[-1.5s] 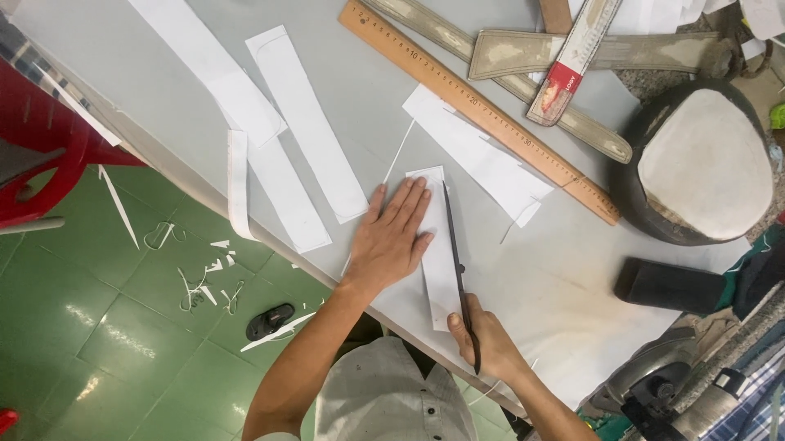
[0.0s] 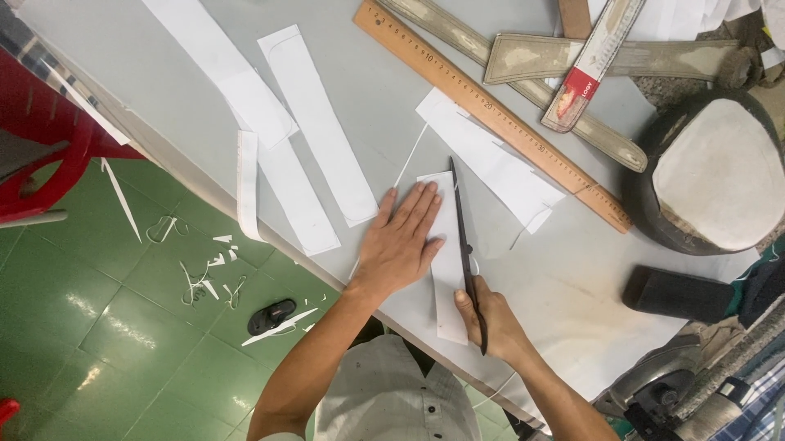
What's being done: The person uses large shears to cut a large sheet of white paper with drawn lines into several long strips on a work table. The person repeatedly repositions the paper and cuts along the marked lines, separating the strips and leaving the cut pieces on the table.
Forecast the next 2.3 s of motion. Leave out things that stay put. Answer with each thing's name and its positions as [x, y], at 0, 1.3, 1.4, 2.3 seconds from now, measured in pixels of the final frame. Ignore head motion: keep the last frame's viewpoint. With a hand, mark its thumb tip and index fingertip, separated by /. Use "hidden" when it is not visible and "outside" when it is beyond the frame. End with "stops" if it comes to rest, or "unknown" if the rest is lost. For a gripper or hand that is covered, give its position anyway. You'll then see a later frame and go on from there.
large black shears: [466, 251] [576, 329] [564, 326] [524, 287]
rectangular white paper strip: [446, 257] [388, 197] stops
tapered white paper offcut: [491, 160] [429, 329] hidden hidden
left hand: [444, 240]/[439, 194] [441, 384]/[446, 346] [377, 360]/[367, 329] [333, 188]/[342, 163]
right hand: [455, 292]/[466, 306] [545, 372]/[541, 352] [536, 370]/[532, 350] [467, 325]/[478, 313]

